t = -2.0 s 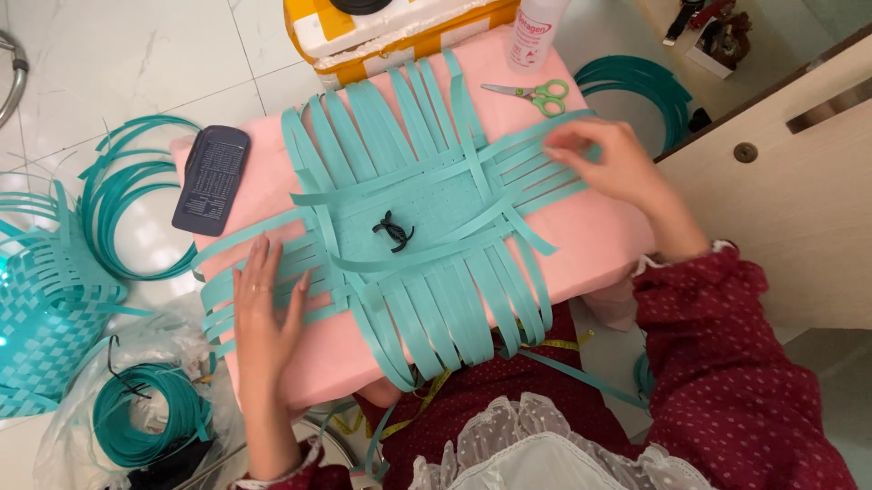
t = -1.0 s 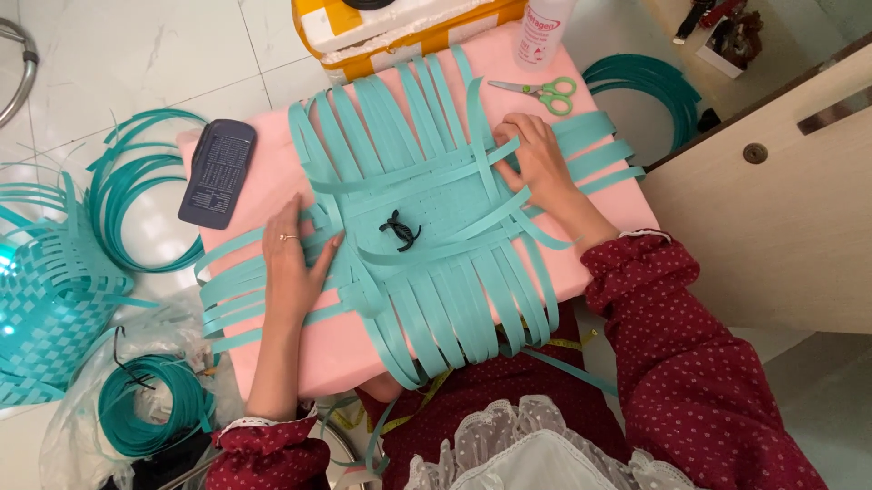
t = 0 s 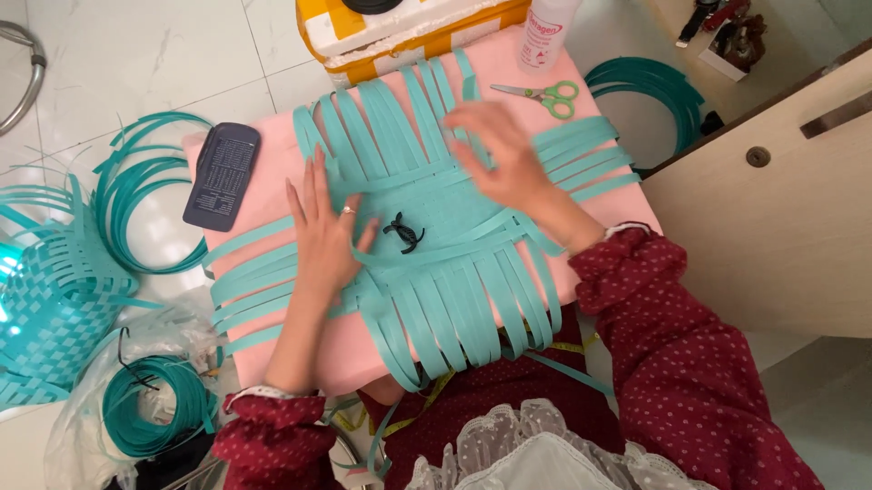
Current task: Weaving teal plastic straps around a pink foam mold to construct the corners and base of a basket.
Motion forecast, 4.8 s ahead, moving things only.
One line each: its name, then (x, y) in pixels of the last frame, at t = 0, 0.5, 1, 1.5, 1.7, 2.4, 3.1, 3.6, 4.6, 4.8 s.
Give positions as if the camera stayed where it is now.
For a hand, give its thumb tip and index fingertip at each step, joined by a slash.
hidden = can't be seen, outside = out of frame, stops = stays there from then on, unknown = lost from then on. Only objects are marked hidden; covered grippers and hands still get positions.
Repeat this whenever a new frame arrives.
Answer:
left hand: (374, 215)/(358, 195) (410, 223)/(368, 184) (422, 221)/(373, 184) (421, 222)/(375, 183) (422, 223)/(376, 186) (419, 222)/(374, 184) (353, 213)/(352, 162) (333, 248)/(302, 199) (319, 240)/(306, 202) (319, 239)/(307, 210)
right hand: (457, 136)/(446, 125) (431, 170)/(403, 163) (435, 172)/(399, 163) (440, 159)/(411, 147) (439, 162)/(413, 153) (405, 177)/(404, 180) (395, 183)/(387, 171) (369, 166)/(359, 166) (335, 230)/(324, 230) (334, 236)/(325, 228)

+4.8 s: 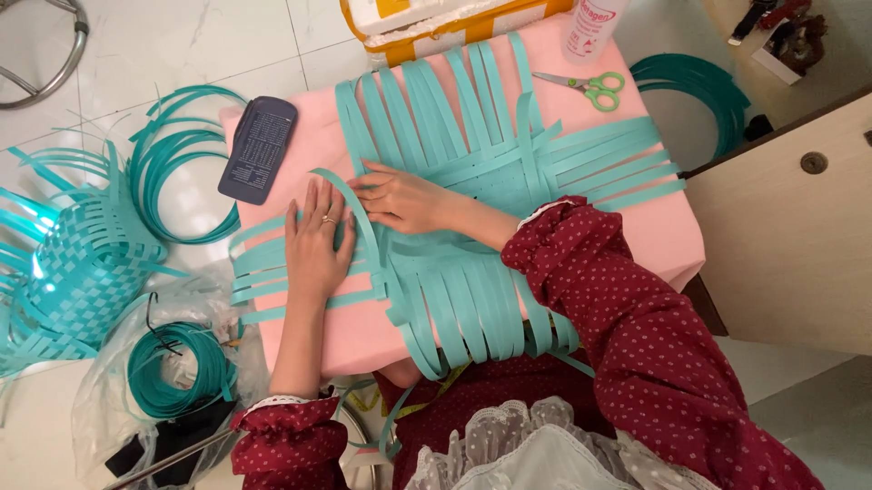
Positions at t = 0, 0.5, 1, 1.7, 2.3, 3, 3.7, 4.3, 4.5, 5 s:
left hand: (352, 219)/(342, 189) (353, 217)/(349, 190) (352, 216)/(348, 191) (365, 268)/(354, 206) (383, 302)/(348, 200) (375, 316)/(334, 194) (370, 331)/(312, 194) (370, 314)/(308, 193) (368, 325)/(284, 185) (376, 288)/(303, 188)
right hand: (367, 217)/(357, 208) (380, 179)/(361, 172) (391, 228)/(401, 226) (357, 210)/(364, 205) (353, 247)/(338, 204) (372, 297)/(339, 205) (365, 317)/(326, 203) (371, 310)/(333, 216) (368, 316)/(321, 242) (356, 256)/(346, 232)

